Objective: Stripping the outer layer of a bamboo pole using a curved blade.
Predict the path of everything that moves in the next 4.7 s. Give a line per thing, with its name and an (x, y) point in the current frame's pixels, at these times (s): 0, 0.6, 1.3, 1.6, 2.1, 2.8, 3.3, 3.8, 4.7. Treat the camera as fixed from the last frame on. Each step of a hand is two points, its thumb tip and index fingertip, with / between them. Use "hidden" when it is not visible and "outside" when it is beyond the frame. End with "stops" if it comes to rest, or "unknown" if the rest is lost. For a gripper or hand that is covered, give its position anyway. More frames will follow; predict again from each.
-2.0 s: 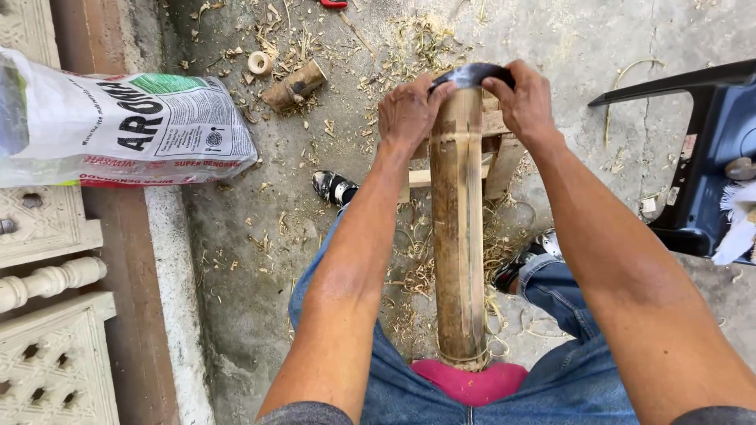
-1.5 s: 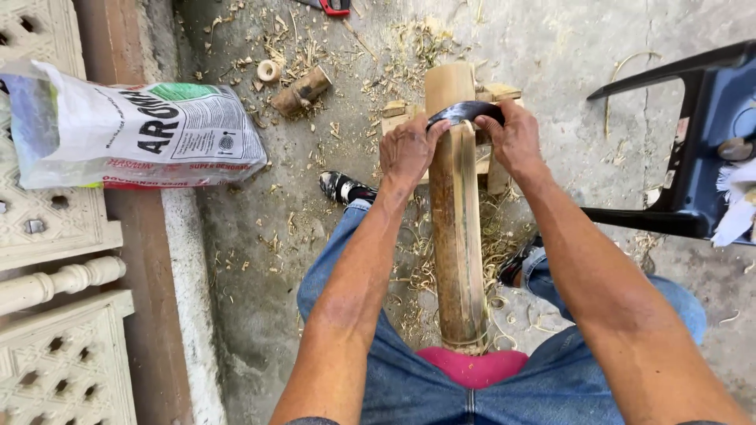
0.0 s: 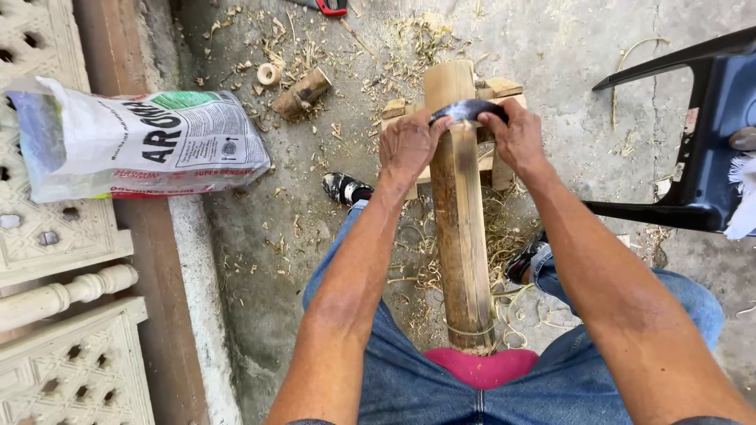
curved sickle blade: (469, 109) (474, 273) (468, 92) (469, 123) (485, 301) (462, 85) (466, 171) (465, 262) (447, 119)
left hand: (452, 119)/(429, 126) (460, 289)/(437, 294) (449, 109)/(427, 124) (452, 137)/(430, 148) (467, 315)/(444, 322) (443, 105)/(425, 117) (445, 190)/(427, 201) (442, 272)/(424, 279) (428, 136)/(417, 135)
right hand: (482, 112)/(490, 114) (496, 280)/(495, 277) (485, 101)/(499, 97) (486, 131)/(497, 126) (506, 308)/(513, 308) (482, 93)/(510, 92) (487, 175)/(510, 178) (489, 272)/(508, 268) (470, 126)/(499, 119)

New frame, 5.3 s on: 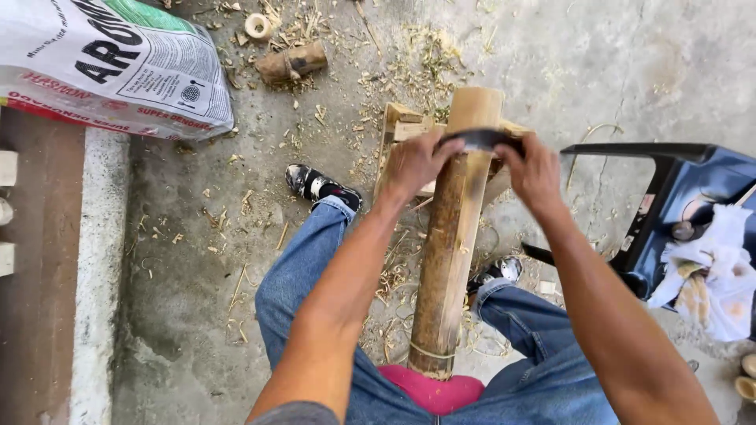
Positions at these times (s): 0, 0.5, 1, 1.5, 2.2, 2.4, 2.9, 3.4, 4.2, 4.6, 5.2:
curved sickle blade: (481, 138) (480, 130) (453, 299) (490, 105) (468, 225) (447, 316) (482, 122) (462, 254) (371, 189) (389, 141) (417, 185)
long bamboo pole: (452, 234) (452, 234) (452, 234) (452, 234) (452, 234) (452, 234) (452, 234) (452, 234) (456, 218) (458, 210) (440, 241)
left hand: (460, 147)/(440, 158) (460, 141)/(441, 141) (433, 298)/(409, 299) (465, 118)/(443, 131) (446, 235)/(422, 239) (432, 320)/(406, 317) (463, 136)/(439, 143) (444, 261)/(419, 264) (355, 232)/(359, 248) (389, 201)/(386, 210) (427, 237)/(418, 236)
right hand: (498, 150)/(512, 154) (494, 144)/(512, 149) (467, 308)/(484, 317) (508, 117)/(519, 124) (484, 235)/(497, 243) (468, 319)/(484, 324) (499, 139)/(510, 143) (477, 261)/(492, 269) (423, 269)/(469, 255) (423, 259)/(469, 243) (423, 289)/(433, 269)

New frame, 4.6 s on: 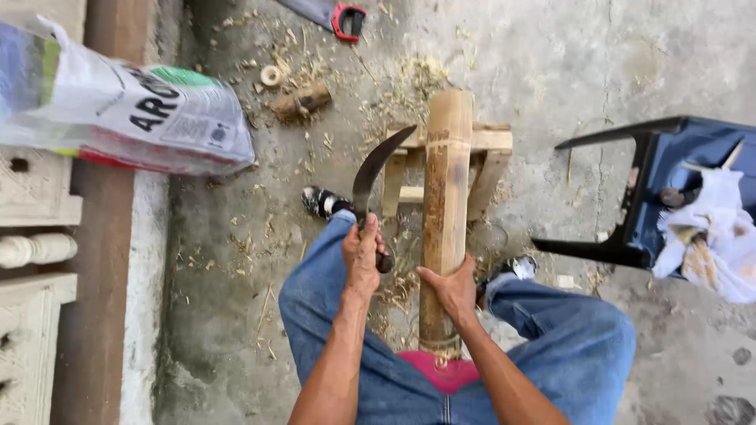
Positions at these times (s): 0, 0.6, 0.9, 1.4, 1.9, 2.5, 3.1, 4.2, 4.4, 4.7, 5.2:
curved sickle blade: (369, 170) (404, 207) (399, 164) (449, 127) (454, 150) (447, 300) (455, 137) (455, 140) (454, 132) (455, 176) (452, 365)
long bamboo pole: (445, 224) (435, 256) (442, 242) stops
left hand: (375, 222)/(375, 231) (418, 252)/(412, 254) (394, 215)/(387, 223) (434, 131)/(414, 137) (441, 156)/(418, 163) (435, 294)/(412, 299) (440, 141)/(419, 150) (438, 150)/(416, 161) (437, 139)/(419, 148) (438, 183)/(417, 191) (436, 358)/(413, 362)
right hand: (419, 274)/(465, 257) (423, 304)/(434, 286) (489, 249)/(497, 242) (465, 140)/(472, 142) (466, 159)/(473, 164) (466, 305)/(474, 313) (470, 142)/(481, 148) (471, 150)/(481, 156) (470, 140)/(479, 142) (467, 184)/(481, 189) (466, 367)/(479, 369)

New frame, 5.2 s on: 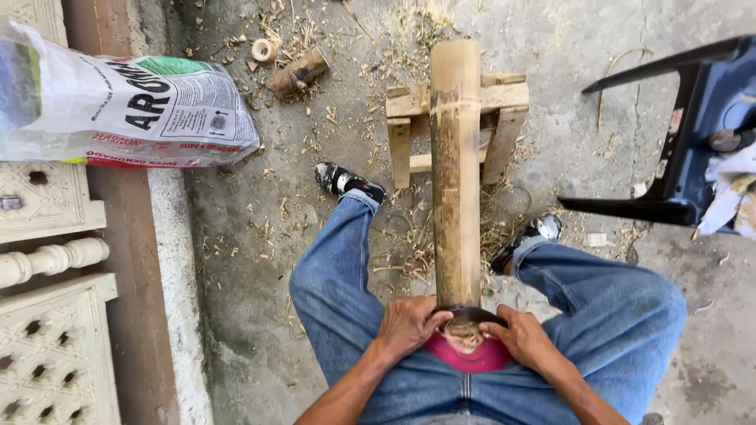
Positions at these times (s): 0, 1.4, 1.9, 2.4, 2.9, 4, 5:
curved sickle blade: (468, 313) (468, 282) (460, 101) (466, 112) (464, 274) (465, 133) (464, 84)
left hand: (451, 307)/(428, 311) (450, 289)/(427, 291) (442, 112)/(423, 126) (445, 125)/(429, 134) (445, 283)/(423, 288) (443, 146)/(429, 155) (446, 97)/(430, 109)
right hand: (482, 315)/(496, 316) (485, 290)/(502, 295) (480, 107)/(494, 111) (481, 119)/(499, 123) (482, 281)/(506, 287) (485, 137)/(503, 139) (481, 93)/(504, 96)

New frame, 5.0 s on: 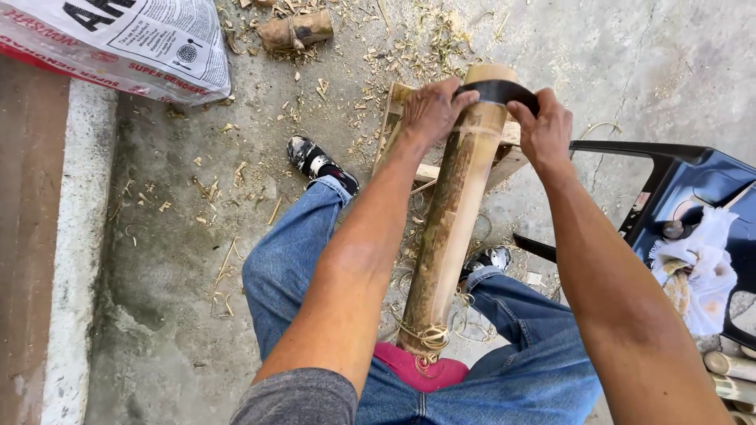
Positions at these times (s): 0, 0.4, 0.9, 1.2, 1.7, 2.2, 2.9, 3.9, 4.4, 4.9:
curved sickle blade: (496, 91) (486, 136) (454, 277) (446, 261) (496, 103) (475, 219) (490, 120) (460, 273) (368, 210) (372, 181)
long bamboo pole: (455, 213) (455, 213) (455, 213) (455, 213) (455, 213) (455, 213) (455, 213) (455, 213) (459, 219) (445, 235)
left hand: (477, 98)/(454, 106) (465, 143)/(443, 147) (434, 282)/(409, 282) (429, 261)/(408, 261) (476, 110)/(453, 116) (451, 223)/(433, 221) (469, 127)/(448, 135) (437, 276)/(418, 274) (350, 254)/(354, 262) (352, 225)/(359, 239)
right hand: (510, 105)/(527, 115) (497, 148)/(520, 158) (466, 290)/(485, 302) (466, 274)/(480, 282) (515, 112)/(537, 122) (493, 229)/(509, 244) (510, 134)/(526, 144) (476, 289)/(493, 303) (441, 286)/(477, 273) (410, 291)/(455, 269)

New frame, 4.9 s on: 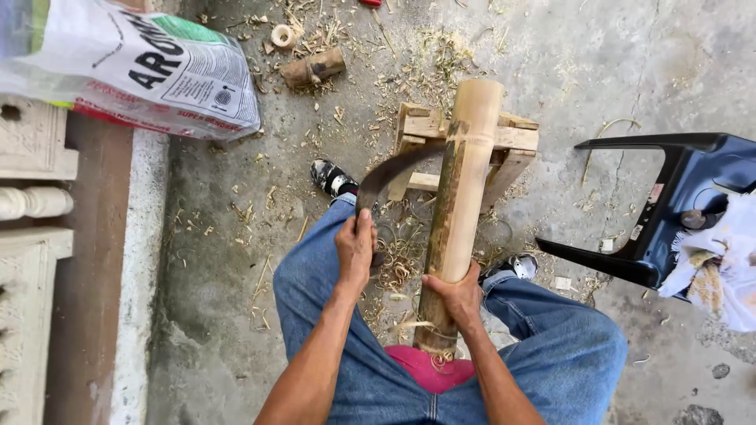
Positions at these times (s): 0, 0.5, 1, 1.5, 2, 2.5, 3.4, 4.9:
curved sickle blade: (385, 172) (415, 186) (430, 154) (491, 99) (492, 119) (475, 235) (498, 106) (494, 94)
long bamboo pole: (456, 220) (466, 211) stops
left hand: (367, 212)/(374, 227) (427, 217)/(429, 230) (415, 201)/(412, 204) (476, 104)/(449, 113) (477, 122)/(453, 123) (459, 240)/(432, 245) (478, 112)/(455, 120) (479, 103)/(454, 110)
right hand: (425, 277)/(470, 258) (424, 290)/(471, 279) (507, 256)/(524, 250) (508, 114)/(516, 124) (507, 129)/(517, 137) (492, 244)/(499, 250) (515, 115)/(526, 124) (504, 105)/(516, 109)

